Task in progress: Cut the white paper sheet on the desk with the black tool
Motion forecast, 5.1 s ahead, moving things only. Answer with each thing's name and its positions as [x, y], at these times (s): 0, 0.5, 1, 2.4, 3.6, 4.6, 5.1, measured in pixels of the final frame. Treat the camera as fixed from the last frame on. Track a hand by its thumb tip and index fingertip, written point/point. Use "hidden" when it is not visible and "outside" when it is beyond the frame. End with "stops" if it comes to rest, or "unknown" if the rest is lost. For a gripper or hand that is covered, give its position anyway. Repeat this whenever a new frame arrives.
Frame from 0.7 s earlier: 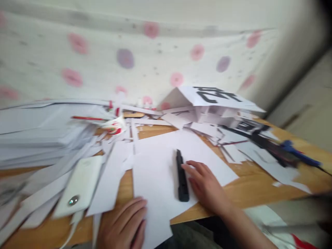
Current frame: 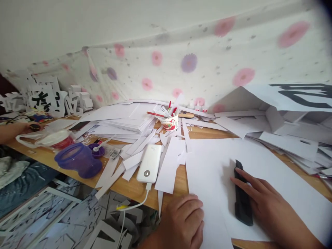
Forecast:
black utility knife: [242, 194] [242, 194] [242, 194] [242, 194] [249, 198] [258, 199] [252, 198]
left hand: [201, 222]/[208, 217] [200, 220]/[208, 216] [199, 219]/[207, 215] [196, 217]/[206, 215] [198, 215]/[207, 212] [205, 222]/[210, 211] [205, 220]/[210, 211]
right hand: [252, 196]/[231, 180] [257, 197]/[236, 182] [259, 199]/[237, 183] [258, 198]/[233, 182] [258, 195]/[253, 185] [249, 185]/[245, 178] [249, 188]/[246, 180]

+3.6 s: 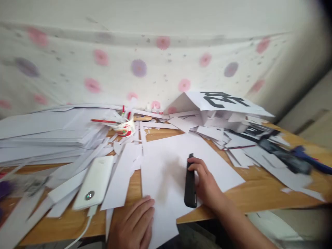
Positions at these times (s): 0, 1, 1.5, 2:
black utility knife: [190, 182] [197, 182] [193, 183] [200, 184]
left hand: [148, 217]/[157, 210] [154, 220]/[160, 207] [155, 219]/[160, 207] [153, 218]/[159, 210]
right hand: [194, 177]/[189, 171] [187, 172]/[185, 167] [187, 175]/[185, 169] [187, 177]/[185, 166]

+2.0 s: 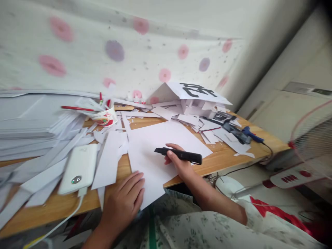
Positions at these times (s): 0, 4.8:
black utility knife: [179, 155] [182, 169]
right hand: [168, 152]/[166, 145] [163, 163]/[163, 158]

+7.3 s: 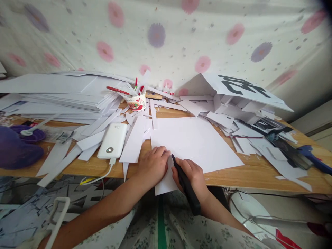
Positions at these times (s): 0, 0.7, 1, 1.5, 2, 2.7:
black utility knife: [186, 185] [191, 191] [196, 203] [203, 223] [236, 241] [211, 174]
left hand: [166, 159]/[170, 154] [165, 160]/[169, 155] [165, 160]/[170, 155] [165, 160]/[170, 155] [165, 160]/[171, 155] [160, 185]/[178, 176]
right hand: [176, 167]/[174, 162] [179, 173]/[177, 167] [181, 181]/[179, 174] [186, 195]/[182, 186] [205, 211]/[203, 205] [192, 162]/[194, 148]

